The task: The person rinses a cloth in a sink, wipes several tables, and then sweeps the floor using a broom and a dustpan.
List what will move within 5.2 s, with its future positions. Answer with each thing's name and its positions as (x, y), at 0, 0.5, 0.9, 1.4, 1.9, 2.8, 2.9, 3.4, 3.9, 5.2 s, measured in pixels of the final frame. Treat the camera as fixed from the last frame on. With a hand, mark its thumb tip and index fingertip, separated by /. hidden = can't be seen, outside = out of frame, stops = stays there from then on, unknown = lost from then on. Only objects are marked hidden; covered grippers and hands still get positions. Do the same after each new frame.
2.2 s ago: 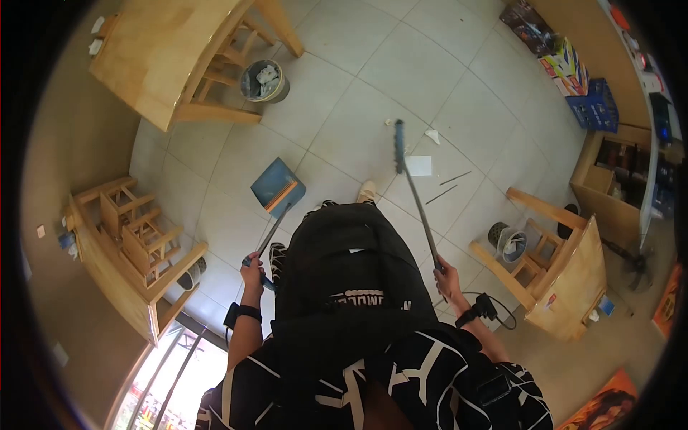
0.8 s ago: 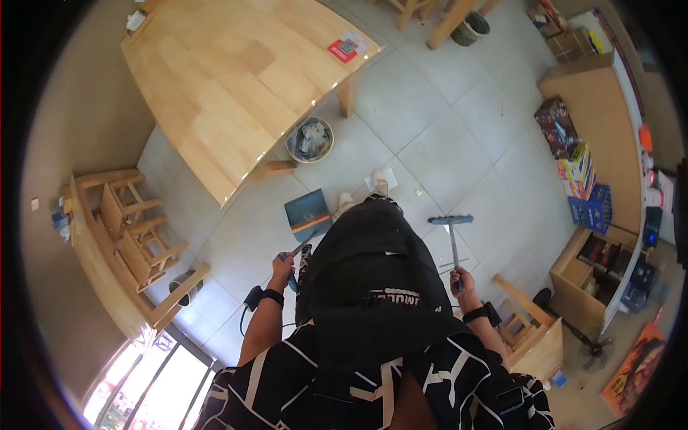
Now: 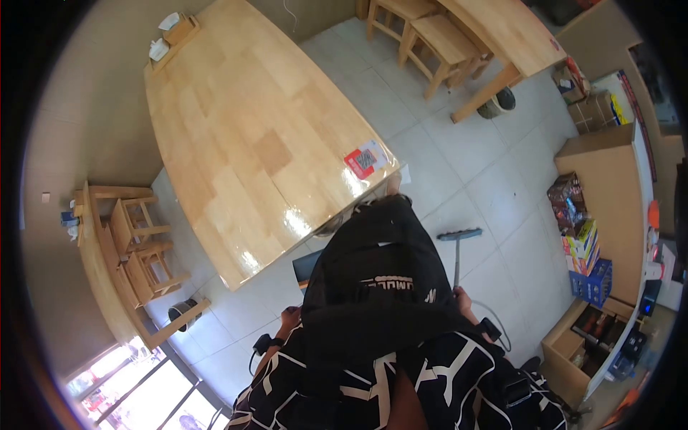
blue broom with long grey handle: (458, 254) (491, 282) (485, 279) (468, 285) (481, 286) (480, 272) (479, 279) (481, 270) (486, 237) (411, 219)
blue long-handled dustpan with orange strip: (306, 270) (309, 272) (306, 276) (297, 274) (294, 275) (297, 281) (298, 282) (303, 275) (304, 272) (319, 268)
left hand: (300, 306)/(300, 309) (301, 313)/(301, 315) (297, 311)/(296, 314) (297, 302)/(295, 306) (291, 305)/(291, 307) (287, 308)/(287, 310) (289, 310)/(289, 313) (294, 320)/(294, 322) (295, 311)/(296, 313) (290, 326)/(292, 326)
right hand: (455, 286)/(456, 284) (480, 304)/(482, 304) (477, 306)/(478, 305) (464, 311)/(466, 311) (478, 308)/(478, 311) (468, 317)/(476, 308) (467, 322)/(473, 316) (476, 309)/(478, 303) (484, 289)/(488, 282) (421, 251)/(421, 244)

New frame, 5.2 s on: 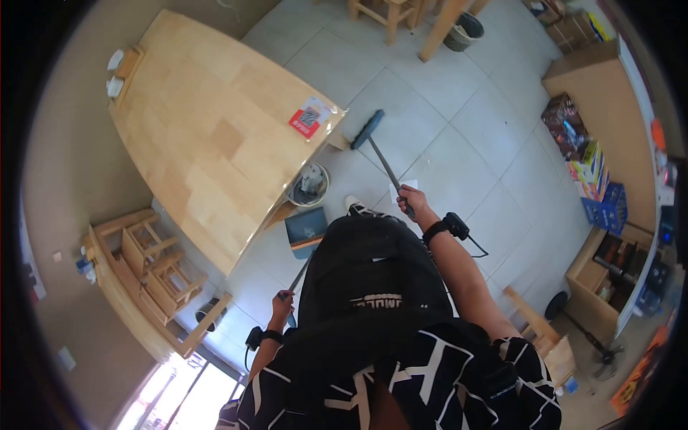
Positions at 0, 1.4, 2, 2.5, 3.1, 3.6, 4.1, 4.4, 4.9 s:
blue broom with long grey handle: (383, 161) (451, 284) (518, 278) (472, 273) (470, 307) (433, 301) (432, 290) (437, 322) (451, 341)
blue long-handled dustpan with orange strip: (306, 231) (392, 272) (462, 253) (467, 243) (462, 241) (463, 250) (463, 255) (463, 269) (432, 278)
flat white paper sheet: (402, 189) (402, 189) (402, 189) (475, 249) (434, 246) (429, 243) (430, 240) (429, 242) (397, 238)
crumpled white tissue: hidden (458, 251) (458, 251) (458, 251) (458, 251) (421, 210) (423, 211) (425, 214) (393, 220)
left hand: (291, 294)/(293, 293) (345, 301)/(346, 300) (426, 275)/(424, 270) (432, 257)/(432, 252) (423, 252)/(424, 248) (430, 250)/(431, 245) (432, 248)/(434, 244) (435, 246)/(436, 244) (381, 278)/(382, 276)
right hand: (400, 191)/(401, 184) (452, 323)/(453, 314) (502, 315)/(505, 306) (450, 314)/(456, 306) (445, 327)/(449, 322) (396, 337)/(401, 331) (400, 310)/(400, 307) (400, 343)/(406, 338) (430, 354)/(434, 349)

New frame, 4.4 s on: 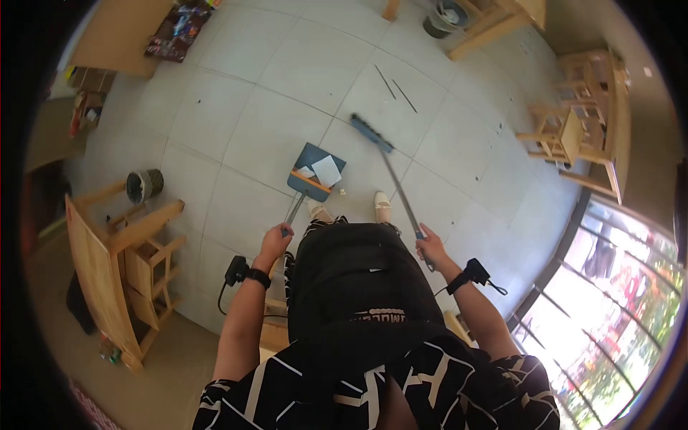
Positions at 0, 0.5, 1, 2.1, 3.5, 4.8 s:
blue broom with long grey handle: (396, 183) (434, 135) (399, 199) (254, 258) (274, 219) (312, 223)
blue long-handled dustpan with orange strip: (316, 173) (336, 209) (345, 237) (303, 286) (290, 265) (341, 360)
flat white paper sheet: (327, 171) (340, 203) (350, 225) (307, 279) (295, 257) (334, 353)
crumpled white tissue: (306, 172) (316, 214) (330, 225) hidden hidden hidden
left hand: (290, 235)/(289, 233) (331, 288)/(330, 285) (356, 288)/(354, 287) (348, 299)/(348, 299) (343, 289)/(344, 289) (411, 368)/(405, 361)
right hand: (418, 241)/(418, 224) (452, 169)/(449, 155) (434, 234)/(427, 219) (287, 246)/(280, 243) (333, 206)/(319, 203) (361, 195)/(342, 189)

